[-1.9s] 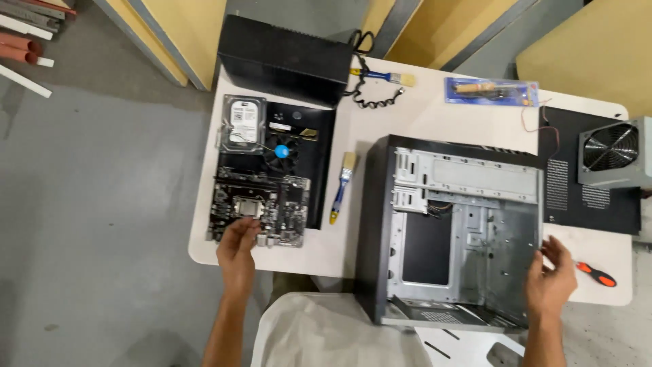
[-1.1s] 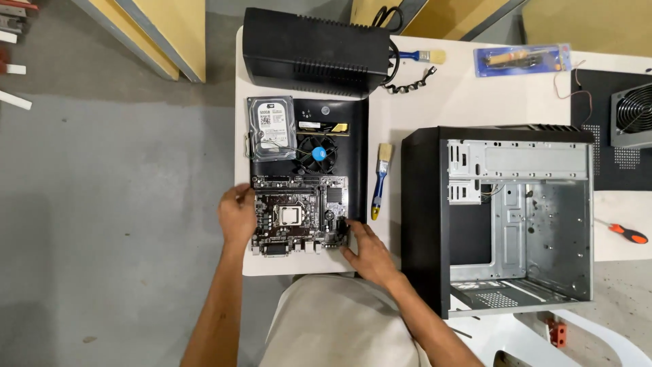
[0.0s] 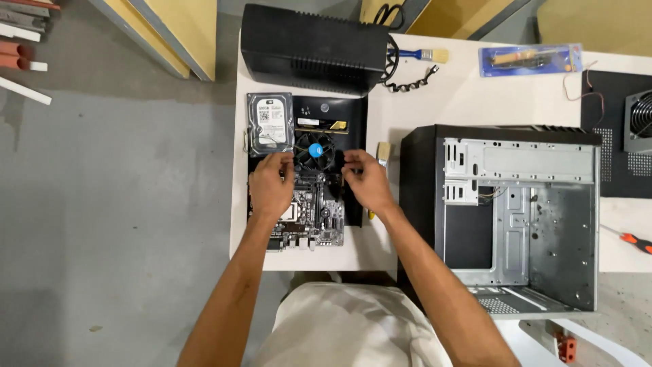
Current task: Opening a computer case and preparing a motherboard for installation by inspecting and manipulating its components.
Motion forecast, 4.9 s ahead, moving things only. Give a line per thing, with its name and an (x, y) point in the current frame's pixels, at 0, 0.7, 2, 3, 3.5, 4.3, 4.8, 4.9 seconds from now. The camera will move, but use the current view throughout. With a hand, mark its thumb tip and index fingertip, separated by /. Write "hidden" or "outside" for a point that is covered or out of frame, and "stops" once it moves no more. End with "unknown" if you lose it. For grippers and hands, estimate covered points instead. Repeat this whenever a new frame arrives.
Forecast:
RAM stick: (322, 124) (317, 124) (275, 178) (275, 183) stops
left hand: (290, 163)/(293, 157) (295, 161)/(290, 148) (234, 178)/(242, 169) (235, 197)/(246, 177) stops
right hand: (344, 169)/(345, 154) (345, 133)/(341, 116) (297, 198)/(303, 178) (300, 202)/(299, 188) (307, 200)/(305, 183) (305, 205)/(305, 187) stops

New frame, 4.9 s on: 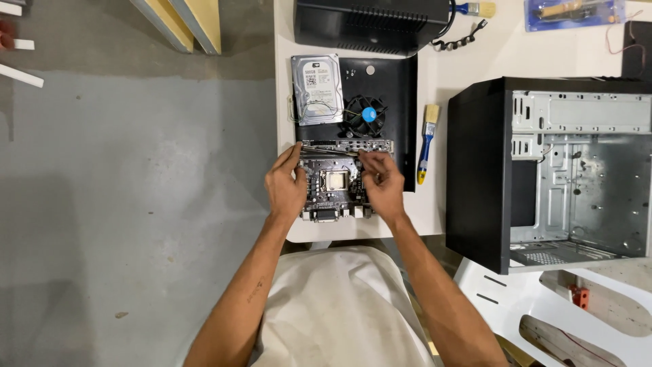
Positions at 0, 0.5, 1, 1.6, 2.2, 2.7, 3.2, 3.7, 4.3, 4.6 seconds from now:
left hand: (297, 168)/(303, 144) (296, 169)/(303, 144) (295, 170)/(304, 147) (296, 172)/(304, 147) (297, 176)/(303, 150) (304, 153)/(298, 146) (307, 150)/(296, 147) stops
right hand: (366, 171)/(366, 152) (368, 163)/(369, 144) (369, 167)/(369, 150) (369, 168)/(369, 152) (367, 171)/(365, 155) (368, 151)/(369, 154) (363, 147)/(366, 150) stops

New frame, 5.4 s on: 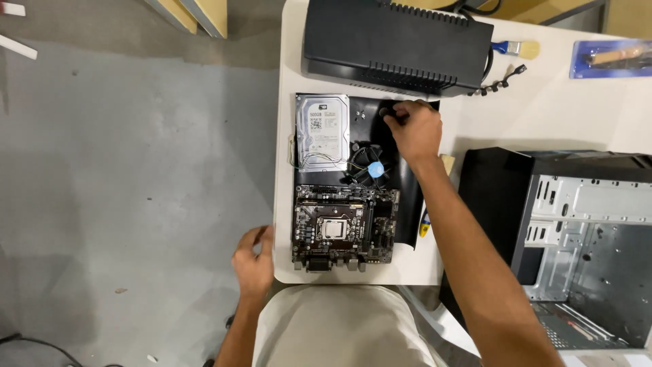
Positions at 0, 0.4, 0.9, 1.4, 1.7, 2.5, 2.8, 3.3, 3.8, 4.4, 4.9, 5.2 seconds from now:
left hand: (269, 228)/(267, 228) (233, 279)/(237, 279) (225, 290)/(230, 289) (219, 294)/(224, 292) (218, 293)/(223, 292) (222, 291)/(227, 288) (220, 291)/(226, 287) (224, 287)/(230, 284) (237, 263)/(241, 258) (272, 236)/(275, 230) (272, 237)/(275, 233) (283, 236)/(284, 229)
right hand: (388, 117)/(395, 110) (382, 114)/(389, 108) (377, 234)/(381, 231) (375, 235)/(379, 230) (376, 232)/(379, 231) (379, 231)/(382, 230) (378, 231)/(382, 229) (378, 229)/(381, 230) (382, 225)/(383, 223) (384, 253)/(373, 236) (386, 254)/(378, 235) (386, 250)/(379, 232)

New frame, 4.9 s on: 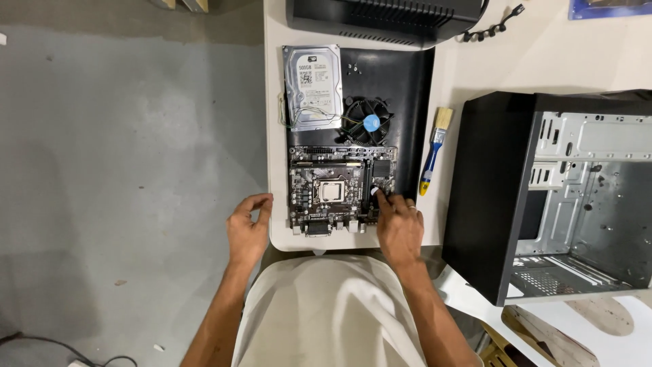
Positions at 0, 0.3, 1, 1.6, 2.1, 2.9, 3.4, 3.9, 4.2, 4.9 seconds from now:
CPU cooler fan with blue label: (368, 121) (368, 121) (368, 121) (368, 121) (368, 121) (368, 119) (387, 169) (331, 227) (329, 206) (323, 203)
left hand: (269, 198)/(272, 194) (280, 196)/(280, 189) (296, 162)/(290, 161) (297, 162)/(288, 162) (295, 159)/(289, 162) (350, 141)/(349, 134) (311, 185)/(321, 171) (293, 237)/(294, 222) (267, 219)/(268, 218) (272, 192)/(279, 191)
right hand: (387, 213)/(378, 194) (387, 206)/(379, 188) (362, 163)/(366, 159) (363, 161)/(368, 162) (362, 158)/(366, 162) (373, 147)/(359, 87) (378, 199)/(384, 143) (328, 257)/(326, 213) (329, 233)/(321, 195) (313, 221)/(313, 184)

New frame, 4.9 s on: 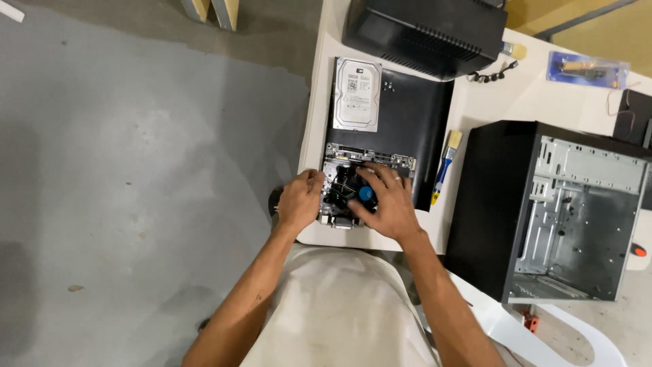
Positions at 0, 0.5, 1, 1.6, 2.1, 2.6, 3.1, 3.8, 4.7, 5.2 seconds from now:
CPU cooler fan with blue label: (358, 192) (353, 187) (354, 182) (356, 188) (361, 190) (369, 191) stops
left hand: (322, 170)/(319, 175) (324, 190)/(319, 178) (327, 199)/(318, 186) (328, 216)/(317, 203) (330, 225)/(322, 209) (330, 225)/(324, 205) (328, 223)/(324, 203) stops
right hand: (352, 203)/(356, 169) (345, 173)/(348, 170) (348, 169)/(350, 162) (346, 181)/(348, 175) (347, 187)/(350, 181) (351, 183)/(353, 174) (352, 182)/(351, 174) (356, 186)/(354, 178) (356, 183)/(356, 175) (350, 179)/(352, 179)

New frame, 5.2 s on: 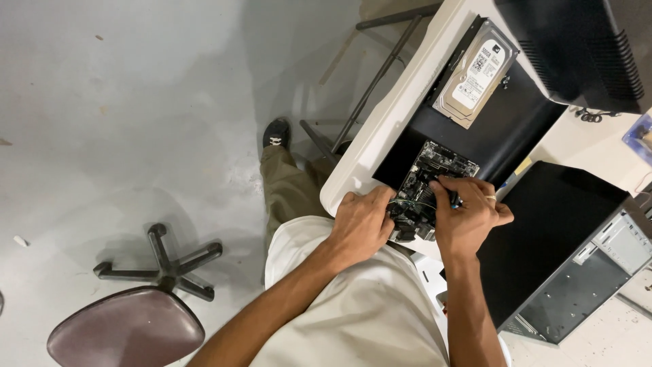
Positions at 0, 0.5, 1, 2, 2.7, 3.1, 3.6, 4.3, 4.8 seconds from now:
CPU cooler fan with blue label: (436, 198) (436, 198) (433, 200) (435, 197) (436, 197) (432, 197) (427, 194) (420, 190) (422, 190)
left hand: (387, 217)/(393, 196) (384, 213)/(391, 193) (386, 217)/(391, 196) (404, 185)/(407, 179) (423, 171)/(417, 177) (420, 175)/(417, 179) (391, 171)/(388, 163) (380, 190)/(386, 168) (385, 191)/(392, 175)
right hand: (434, 182)/(440, 183) (437, 189)/(446, 183) (427, 185)/(434, 181) (436, 192)/(443, 185) (437, 190)/(444, 186) (436, 189)/(443, 185) (430, 186)/(438, 182) (424, 179)/(431, 171) (426, 180)/(434, 171)

